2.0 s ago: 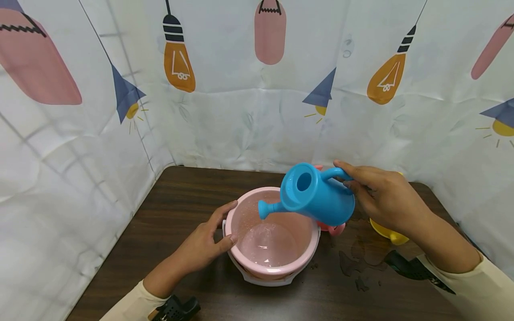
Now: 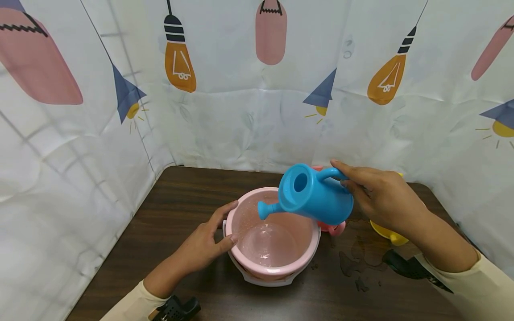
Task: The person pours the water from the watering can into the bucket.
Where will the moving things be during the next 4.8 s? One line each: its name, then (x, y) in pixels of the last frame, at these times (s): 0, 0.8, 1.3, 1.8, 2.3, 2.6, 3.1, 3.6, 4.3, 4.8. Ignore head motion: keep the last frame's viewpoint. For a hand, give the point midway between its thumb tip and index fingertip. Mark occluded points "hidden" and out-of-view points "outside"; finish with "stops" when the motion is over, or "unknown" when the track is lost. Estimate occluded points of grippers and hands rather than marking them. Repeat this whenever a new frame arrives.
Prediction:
blue watering can: (316, 195) (315, 195) (313, 195) (312, 195) (311, 195) (310, 196) (307, 196) (305, 197) (301, 198) (298, 200)
right hand: (334, 177) (333, 175) (328, 175) (324, 174) (321, 174) (318, 175) (313, 174) (306, 176) (298, 177) (292, 180)

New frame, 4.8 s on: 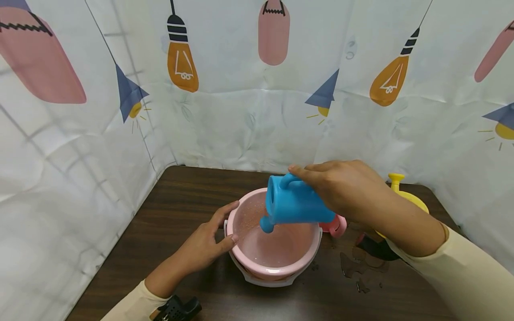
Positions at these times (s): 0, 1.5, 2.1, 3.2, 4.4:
blue watering can: (300, 201) (310, 198) (329, 197) (347, 202) (382, 196)
right hand: (294, 180) (315, 179) (356, 190) (381, 208) (414, 215)

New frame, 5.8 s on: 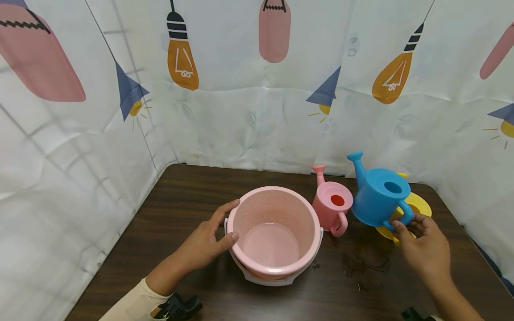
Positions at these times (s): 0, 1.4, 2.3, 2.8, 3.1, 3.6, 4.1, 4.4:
blue watering can: (381, 198) (368, 207) stops
right hand: (398, 222) (376, 229) (376, 232) (394, 233) (406, 234) (412, 236) stops

